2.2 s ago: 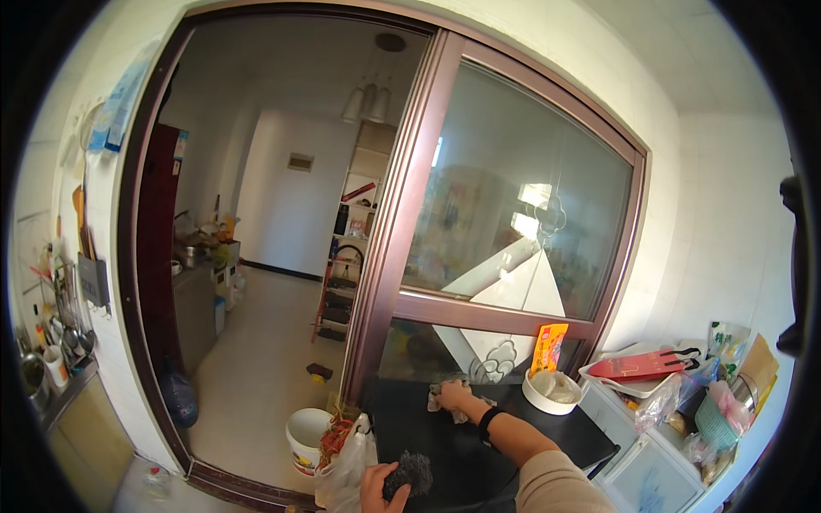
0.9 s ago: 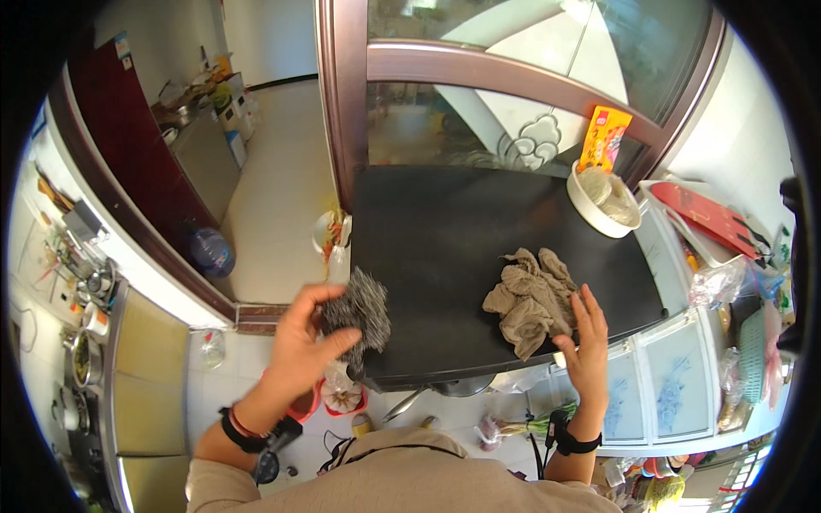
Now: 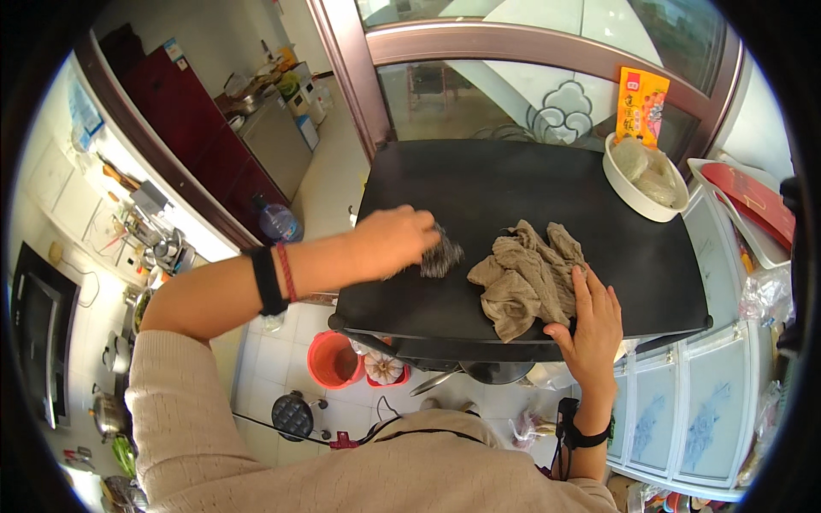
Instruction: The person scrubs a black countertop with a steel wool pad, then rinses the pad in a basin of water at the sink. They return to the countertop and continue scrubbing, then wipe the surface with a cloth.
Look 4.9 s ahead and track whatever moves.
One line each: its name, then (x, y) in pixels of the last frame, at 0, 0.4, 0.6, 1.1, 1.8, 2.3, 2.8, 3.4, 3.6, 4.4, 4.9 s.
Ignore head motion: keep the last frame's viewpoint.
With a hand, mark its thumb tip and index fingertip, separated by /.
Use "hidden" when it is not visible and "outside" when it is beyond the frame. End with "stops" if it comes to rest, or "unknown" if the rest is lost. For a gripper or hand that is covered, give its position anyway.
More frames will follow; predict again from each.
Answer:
steel wool pad: (437, 254) (443, 315) (410, 225) (365, 217) (421, 273) (465, 196) (452, 156) (460, 162) (460, 173) (458, 160) (459, 164)
left hand: (411, 262)/(430, 238) (422, 312)/(438, 296) (399, 230)/(409, 211) (366, 224)/(366, 208) (431, 272)/(427, 256) (471, 197)/(481, 170) (450, 151)/(459, 146) (458, 156)/(462, 154) (461, 171)/(462, 168) (459, 159)/(461, 158) (460, 162)/(464, 162)
right hand: (541, 327)/(580, 268) (540, 334)/(581, 270) (527, 363)/(544, 299) (573, 338)/(586, 277) (572, 342)/(589, 275) (573, 360)/(575, 301) (574, 360)/(576, 305) (576, 366)/(571, 317) (577, 360)/(573, 308) stops

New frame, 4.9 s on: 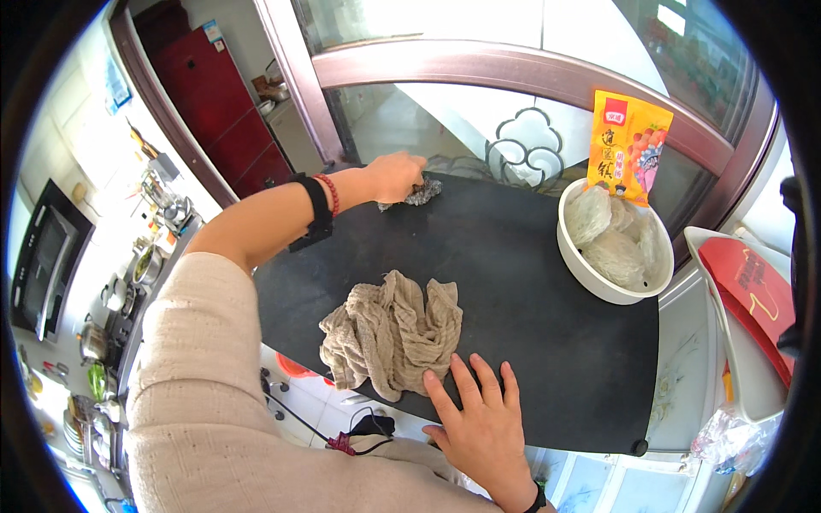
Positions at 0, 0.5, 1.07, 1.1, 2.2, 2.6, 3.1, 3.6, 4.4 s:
steel wool pad: (421, 192) (418, 200) (416, 189) (415, 196) (309, 251) (320, 213) (320, 213) hidden hidden
beige cleaning cloth: (391, 332) (391, 332) (391, 332) (391, 332) (380, 313) (405, 309) (397, 302) (165, 355) (138, 482)
left hand: (407, 192)/(414, 192) (407, 201)/(414, 199) (400, 191)/(407, 190) (401, 197)/(410, 196) (252, 251)/(277, 234) (302, 321)/(302, 278) (245, 355)/(240, 333) (149, 382)/(171, 355) (150, 500)/(149, 494)
right hand: (430, 432)/(431, 377) (432, 431)/(429, 377) (432, 430)/(428, 376) (432, 429)/(428, 375) (379, 353)/(366, 320) (387, 350)/(384, 312) (385, 315)/(400, 261) (169, 348)/(168, 331) (124, 470)/(126, 473)

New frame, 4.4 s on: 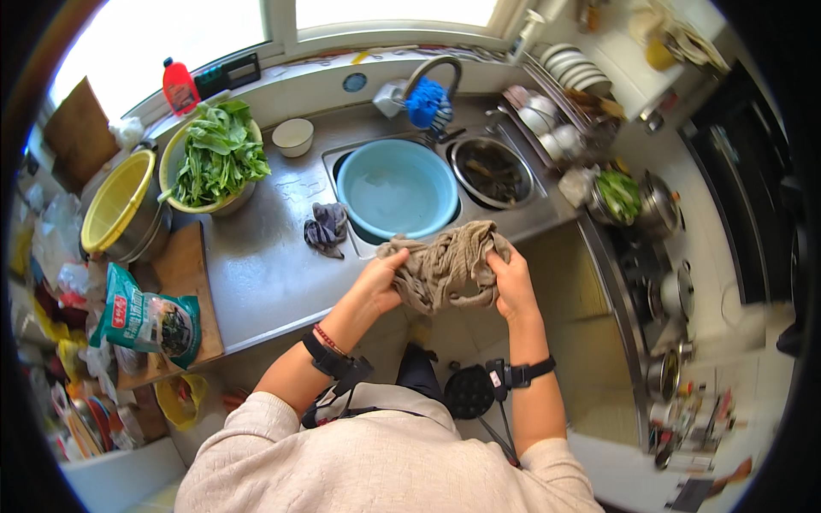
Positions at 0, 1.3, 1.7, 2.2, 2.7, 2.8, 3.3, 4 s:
beige cleaning cloth: (449, 267) (389, 222) (389, 217) (394, 210) (396, 206) (394, 202) (387, 216) (383, 207)
left hand: (408, 248)/(420, 246) (398, 228)/(373, 219) (373, 204)/(364, 214) (376, 193)/(390, 193) (384, 198)/(384, 204) (385, 204)/(369, 208) (383, 208)/(376, 213) (375, 205)/(383, 203)
right hand: (487, 245)/(480, 234) (408, 234)/(388, 217) (402, 210)/(388, 206) (382, 194)/(382, 197) (390, 183)/(392, 183) (396, 186)/(396, 180) (395, 210)/(387, 207) (380, 196)/(382, 198)

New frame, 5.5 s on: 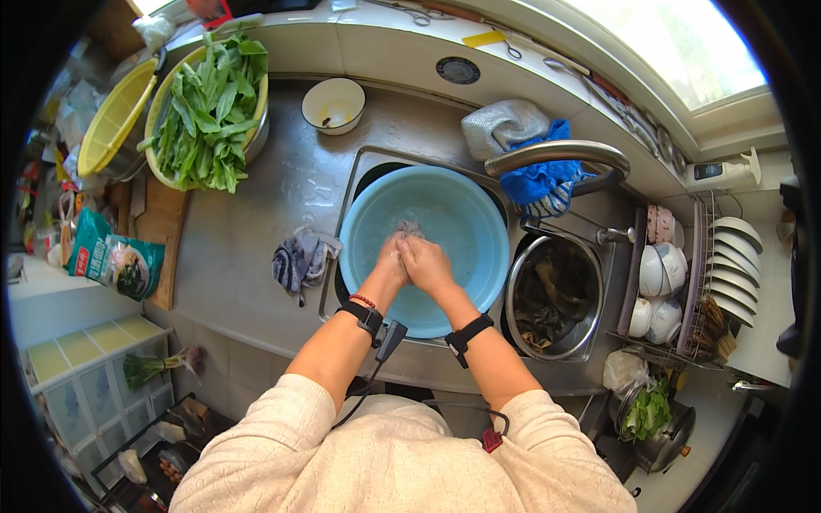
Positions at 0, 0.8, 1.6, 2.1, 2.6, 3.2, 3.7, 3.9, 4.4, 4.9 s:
beige cleaning cloth: (407, 236) (429, 249) (424, 250) (425, 248) (415, 243) (432, 246) (431, 250) (433, 256) (447, 261) (426, 243)
left hand: (403, 226)/(414, 230) (402, 250)/(394, 223) (392, 231)/(388, 235) (398, 228)/(380, 219) (396, 235)/(376, 231) (412, 225)/(435, 225) (425, 230)/(441, 235) (427, 227)/(443, 234) (403, 256)/(397, 243) (412, 224)/(393, 197)
right hand: (399, 245)/(403, 249) (468, 245)/(466, 238) (457, 258)/(450, 249) (445, 254)/(439, 237) (435, 258)/(432, 247) (424, 259)/(433, 233) (418, 242)/(428, 239) (428, 230)/(433, 232) (486, 227)/(488, 242) (440, 251)/(434, 231)

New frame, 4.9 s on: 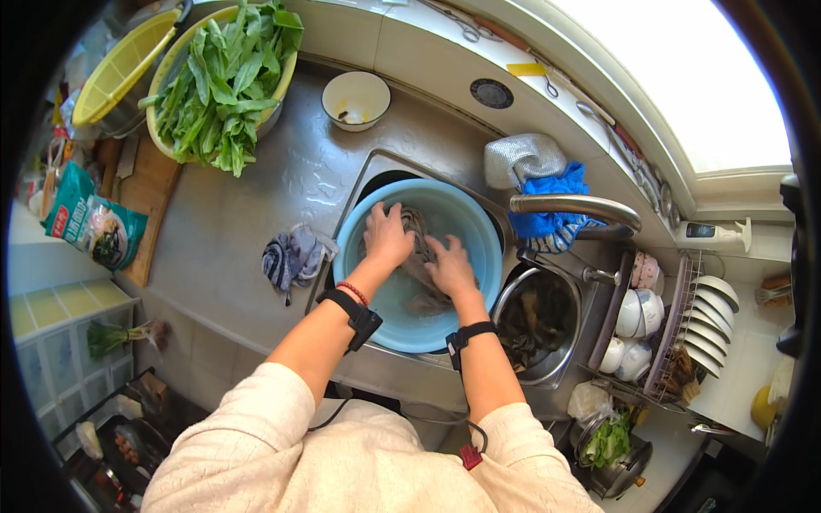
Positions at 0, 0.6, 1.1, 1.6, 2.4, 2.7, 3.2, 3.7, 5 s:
beige cleaning cloth: (419, 256) (409, 254) (420, 277) (410, 267) (405, 267) (404, 270) (398, 258) (417, 261) (414, 257)
left hand: (409, 235)/(394, 204) (398, 227)/(392, 229) (412, 234)/(425, 244) (392, 256)/(376, 223) (388, 234)/(412, 246) (399, 239)/(421, 247) (391, 238)/(408, 253) (416, 256)/(422, 248) (396, 277)/(399, 247)
right hand: (432, 267)/(429, 245) (418, 283)/(409, 269) (419, 255)/(420, 249) (429, 263)/(437, 247) (400, 276)/(401, 260) (404, 256)/(408, 252) (413, 273)/(408, 257) (417, 281)/(428, 258) (413, 280)/(415, 261)

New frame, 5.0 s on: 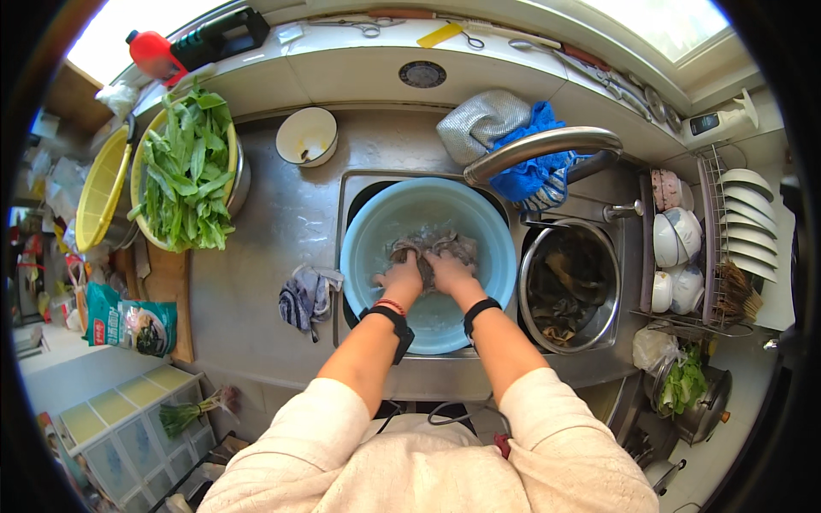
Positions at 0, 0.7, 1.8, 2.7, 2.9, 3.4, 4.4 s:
beige cleaning cloth: (430, 256) (462, 276) (446, 267) (450, 264) (452, 259) (450, 278) (437, 257)
left hand: (418, 281)/(413, 252) (372, 256)/(373, 238) (446, 258)/(449, 233) (425, 234)/(445, 240) (431, 234)/(446, 238) (431, 248)/(450, 257) (418, 271)/(400, 265)
right hand: (436, 279)/(433, 260) (575, 251)/(566, 239) (450, 274)/(447, 264) (449, 271)/(447, 257) (455, 246)/(448, 246) (459, 269)/(456, 263) (468, 257)/(458, 232)

